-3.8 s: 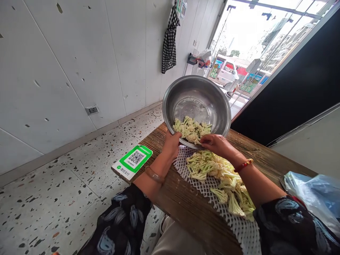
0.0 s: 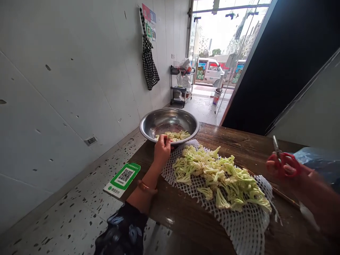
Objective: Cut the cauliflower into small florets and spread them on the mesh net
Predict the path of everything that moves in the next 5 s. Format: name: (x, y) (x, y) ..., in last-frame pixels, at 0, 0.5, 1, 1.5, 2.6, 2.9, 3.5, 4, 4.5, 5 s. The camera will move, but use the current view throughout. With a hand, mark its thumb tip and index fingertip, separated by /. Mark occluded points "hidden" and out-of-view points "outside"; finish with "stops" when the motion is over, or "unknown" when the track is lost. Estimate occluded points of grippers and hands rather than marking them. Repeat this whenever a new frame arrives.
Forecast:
red-handled scissors: (279, 158) (199, 144) (190, 141) (185, 142) (186, 142) (184, 142) stops
small cauliflower floret: hidden (159, 146) (168, 126) (168, 129) stops
left hand: (172, 138)/(169, 141) (167, 141)/(166, 145) (170, 126)/(172, 131) (172, 130)/(172, 134) stops
right hand: (282, 167)/(278, 159) (198, 150)/(196, 141) (190, 147)/(188, 141) (186, 146)/(183, 141) (185, 145)/(185, 142) (185, 146)/(183, 142) (184, 147)/(183, 142) (181, 147)/(181, 144) (180, 146)/(180, 145) (183, 148)/(182, 143)

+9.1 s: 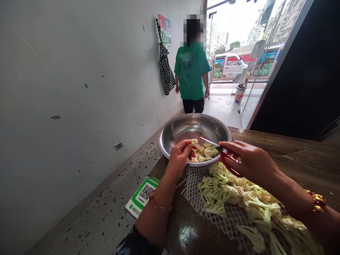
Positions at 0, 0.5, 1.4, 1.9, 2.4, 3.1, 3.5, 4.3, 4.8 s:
right hand: (224, 155)/(219, 146) (222, 158)/(217, 148) (224, 155)/(219, 148) (223, 155)/(217, 150) (220, 155)/(216, 150) (221, 157)/(214, 152) (218, 157)/(212, 151) (220, 156)/(213, 151) (214, 154)/(211, 149)

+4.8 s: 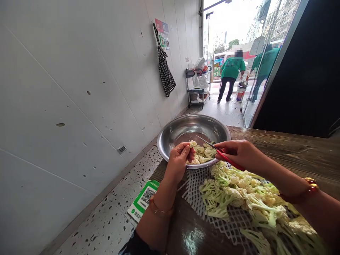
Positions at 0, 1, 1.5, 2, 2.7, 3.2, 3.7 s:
stainless steel bowl: (194, 140) (194, 140) (194, 140) (194, 140) (190, 136) (195, 137) (195, 129)
red-handled scissors: (219, 151) (292, 169) outside outside outside outside outside
small cauliflower floret: (193, 145) (202, 151) hidden hidden hidden hidden hidden
left hand: (192, 145)/(194, 147) (201, 153)/(204, 151) (236, 180)/(242, 182) (202, 152)/(200, 145) (171, 142)/(155, 139) (176, 148)/(171, 150) (177, 149)/(173, 146)
right hand: (214, 156)/(211, 150) (284, 175)/(281, 161) outside outside outside outside outside

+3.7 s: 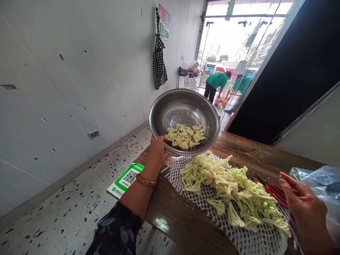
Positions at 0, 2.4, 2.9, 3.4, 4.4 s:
right hand: (282, 178)/(280, 171) (210, 155)/(204, 147) (179, 141)/(177, 139) (186, 146)/(185, 146) (184, 142)/(186, 143)

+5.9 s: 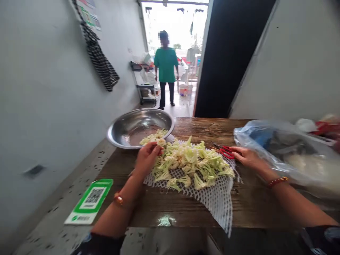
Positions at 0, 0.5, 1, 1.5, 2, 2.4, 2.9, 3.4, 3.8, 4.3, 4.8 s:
red-handled scissors: (224, 151) (224, 151) (227, 158) (213, 180) (210, 181) (211, 180) (209, 181) (209, 181) (211, 179) stops
pale cauliflower floret: (160, 144) (170, 160) (181, 171) (189, 178) (196, 176) (197, 173) (197, 173) (196, 172) (201, 172) stops
left hand: (163, 146)/(160, 145) (172, 163)/(168, 162) (181, 173)/(180, 174) (191, 181)/(188, 181) (199, 179)/(194, 178) (201, 177)/(196, 175) (201, 176)/(196, 175) (201, 174)/(195, 175) (207, 174)/(202, 177) (206, 173)/(200, 178) (205, 173)/(198, 178)
right hand: (232, 154)/(226, 151) (224, 153)/(223, 147) (228, 164)/(218, 150) (219, 189)/(207, 177) (215, 192)/(204, 177) (215, 192)/(205, 178) (214, 192)/(207, 185) (214, 189)/(211, 189) (215, 190)/(211, 185) (216, 187)/(223, 192) (215, 187)/(223, 191)

